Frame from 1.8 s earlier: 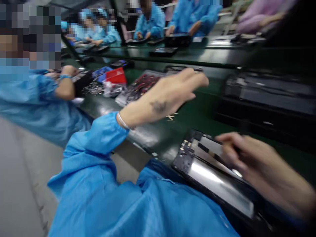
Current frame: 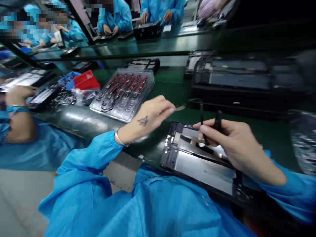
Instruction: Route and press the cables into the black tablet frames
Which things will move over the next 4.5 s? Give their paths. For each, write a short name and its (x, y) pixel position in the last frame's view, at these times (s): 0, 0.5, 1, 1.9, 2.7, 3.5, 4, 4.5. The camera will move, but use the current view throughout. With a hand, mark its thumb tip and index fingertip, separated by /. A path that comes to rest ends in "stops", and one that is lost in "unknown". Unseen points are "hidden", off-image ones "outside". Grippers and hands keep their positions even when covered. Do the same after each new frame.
black tweezers: (218, 123) (251, 108) (298, 90) (230, 117) (279, 101) hidden hidden (269, 116)
black flex cable: (201, 117) (229, 108) (261, 89) (213, 119) (242, 107) hidden hidden (205, 133)
left hand: (173, 110)/(173, 110) (165, 100)/(167, 103) (210, 126)/(210, 127) (227, 103)/(218, 116) (240, 104)/(232, 102) (154, 147)/(159, 147) (142, 162)/(144, 159) (192, 141)/(186, 130)
right hand: (199, 126)/(197, 129) (222, 111)/(220, 113) (247, 100)/(241, 101) (211, 116)/(207, 122) (239, 102)/(234, 111) unknown

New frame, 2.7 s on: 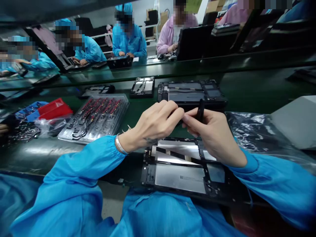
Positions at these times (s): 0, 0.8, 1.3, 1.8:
black tweezers: (200, 112) hidden hidden (196, 123)
black flex cable: (184, 118) hidden hidden (166, 143)
left hand: (180, 117)/(178, 116) (128, 167)/(133, 166) (121, 187)/(124, 183) (158, 152)/(153, 143)

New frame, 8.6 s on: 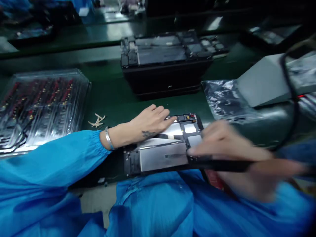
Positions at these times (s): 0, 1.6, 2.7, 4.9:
black tablet frame: (165, 146) (210, 100) (169, 137) (91, 56)
black tweezers: hidden (253, 130) (234, 152) (179, 125)
black tablet back cover: hidden (138, 166) (138, 166) (95, 66)
left hand: (163, 122)/(171, 119) (161, 102)/(147, 121) (162, 100)/(157, 94) (83, 30)/(81, 32)

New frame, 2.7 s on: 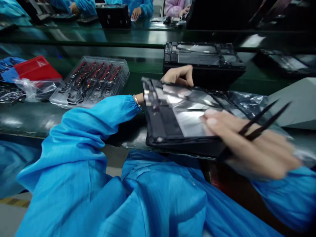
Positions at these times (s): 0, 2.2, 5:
black tablet frame: (197, 115) (139, 51) (131, 55)
black tweezers: (254, 130) (203, 117) outside
black tablet back cover: (180, 146) (141, 55) hidden
left hand: (193, 92)/(191, 87) (140, 29)/(137, 31) unknown
right hand: (206, 139)/(202, 125) (196, 112)/(191, 106) (315, 150)/(314, 144)

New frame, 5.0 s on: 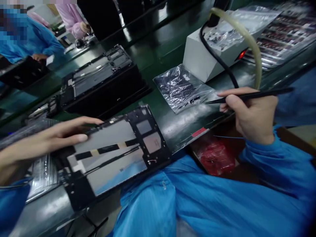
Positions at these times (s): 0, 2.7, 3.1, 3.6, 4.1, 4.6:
black tablet frame: hidden (134, 149) (130, 156) stops
black tweezers: (249, 96) (141, 102) (123, 112) (123, 114) (122, 113) (121, 115)
right hand: (225, 97)/(220, 93) (116, 114)/(123, 112) (117, 121)/(122, 121) (117, 123)/(121, 123) (117, 122)/(122, 122) (114, 125)/(121, 123)

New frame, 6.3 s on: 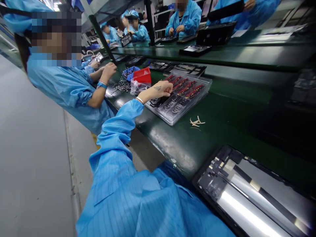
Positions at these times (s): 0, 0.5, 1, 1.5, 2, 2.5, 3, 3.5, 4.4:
black flex cable: hidden hidden (212, 74) (311, 147) (284, 169) (274, 151) (288, 147) outside hidden
beige adhesive backing strip: hidden hidden hidden (314, 146) (305, 155) (203, 119) hidden hidden hidden
left hand: (168, 95)/(169, 94) (174, 87)/(177, 86) (216, 68)/(215, 73) (286, 196)/(299, 192) (279, 161)/(266, 157) (199, 117)/(195, 119) (298, 148)/(283, 151) (310, 173)/(297, 158) (236, 151)/(237, 155)

